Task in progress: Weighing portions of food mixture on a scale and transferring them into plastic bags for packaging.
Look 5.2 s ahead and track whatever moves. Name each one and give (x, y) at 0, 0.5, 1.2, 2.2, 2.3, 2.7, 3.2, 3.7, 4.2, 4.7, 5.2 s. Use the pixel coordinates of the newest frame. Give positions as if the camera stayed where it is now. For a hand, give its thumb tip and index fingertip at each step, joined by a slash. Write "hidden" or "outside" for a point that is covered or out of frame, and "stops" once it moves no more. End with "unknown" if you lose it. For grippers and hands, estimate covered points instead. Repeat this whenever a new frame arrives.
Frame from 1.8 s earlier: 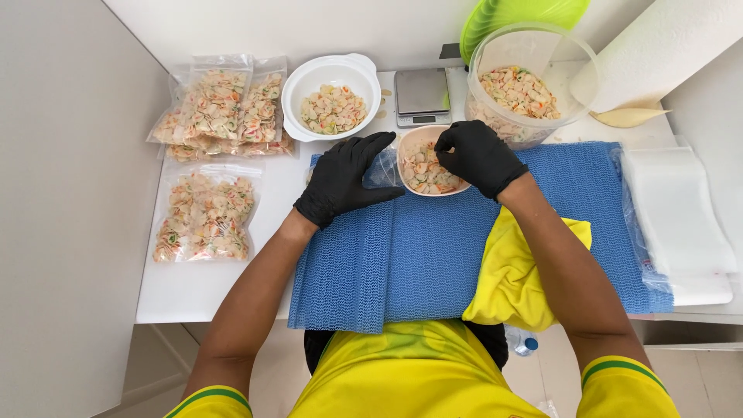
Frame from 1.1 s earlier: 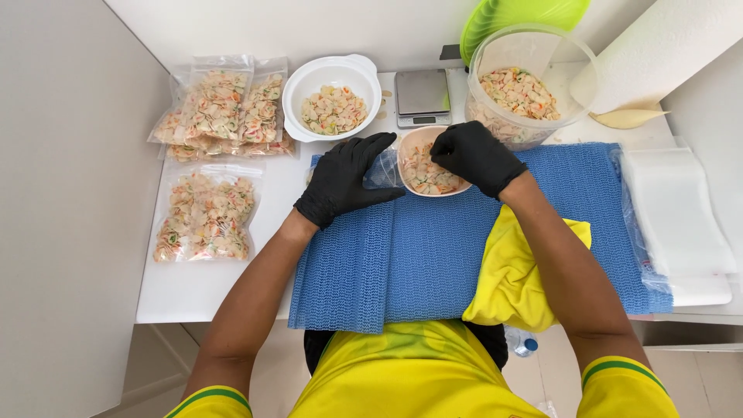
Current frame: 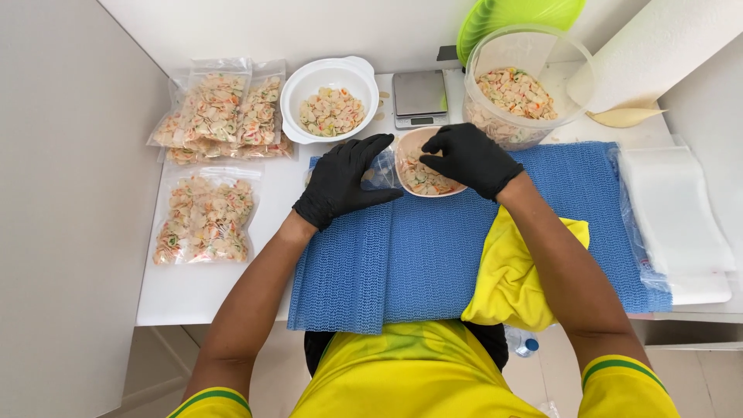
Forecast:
right hand: (424, 162)/(426, 153) (419, 150)/(418, 138) (423, 153)/(422, 146) (418, 147)/(420, 139) (427, 154)/(427, 146) (430, 156)/(427, 151) (421, 163)/(423, 154) (422, 144)/(421, 136) (422, 161)/(421, 155) (426, 153)/(423, 147) (420, 145)/(417, 139)

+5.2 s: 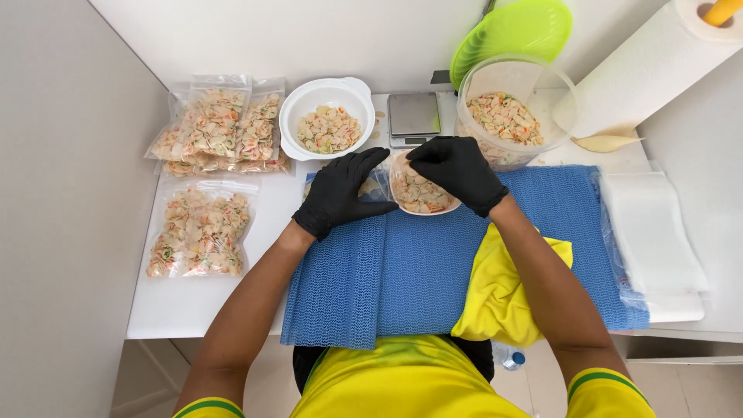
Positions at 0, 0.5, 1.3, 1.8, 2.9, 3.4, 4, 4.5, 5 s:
left hand: (395, 205)/(389, 149) (395, 205)/(389, 148) (396, 202)/(391, 146) (401, 203)/(398, 144) (400, 200)/(397, 136) (400, 203)/(395, 141) (398, 200)/(394, 143) (400, 203)/(394, 142) (398, 202)/(392, 136)
right hand: (413, 164)/(411, 158) (418, 184)/(416, 174) (414, 155)/(412, 149) (415, 179)/(414, 175) (423, 170)/(423, 165) (416, 160)/(417, 157) (418, 184)/(419, 173) (422, 172)/(425, 167) (417, 161)/(418, 153)

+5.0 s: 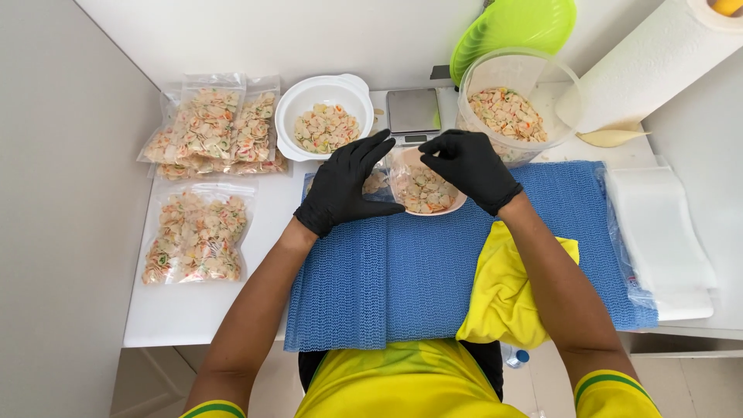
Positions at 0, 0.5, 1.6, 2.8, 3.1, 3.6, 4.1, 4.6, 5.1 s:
small clear zip bag, partly filled: (354, 185) (350, 195) (350, 195) (355, 185) (354, 186) (353, 186) (338, 169) (358, 189) (355, 191)
left hand: (400, 205)/(393, 137) (399, 183)/(378, 138) (421, 216)/(404, 136) (401, 201)/(395, 140) (401, 207)/(394, 146) (396, 203)/(390, 148) (366, 186)/(342, 128) (400, 209)/(393, 151) (400, 211)/(393, 153)
right hand: (419, 161)/(420, 154) (423, 173)/(424, 166) (420, 181)/(420, 177) (419, 178)/(419, 174) (425, 172)/(425, 162) (418, 176)/(419, 171) (420, 175)/(421, 171) (407, 195)/(408, 187) (424, 175)/(426, 171)

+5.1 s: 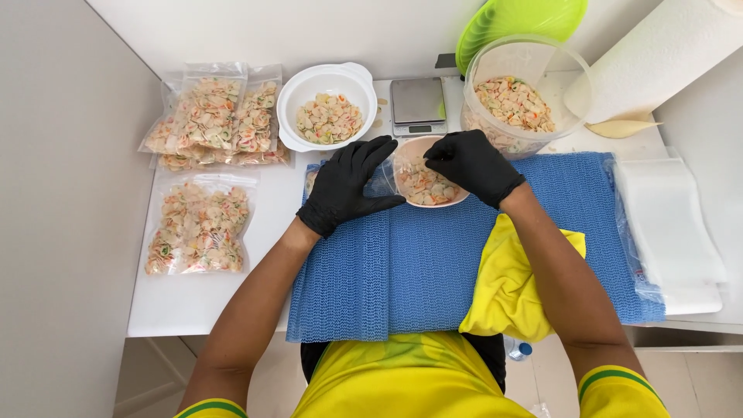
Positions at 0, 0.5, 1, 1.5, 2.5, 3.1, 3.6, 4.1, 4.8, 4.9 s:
right hand: (428, 165)/(431, 162) (424, 180)/(426, 168) (416, 155)/(420, 146) (426, 171)/(424, 164) (420, 197)/(421, 185) (433, 174)/(432, 171) (428, 175)/(428, 162) (428, 165)/(429, 158) (430, 165)/(428, 159) (426, 159)/(424, 151)

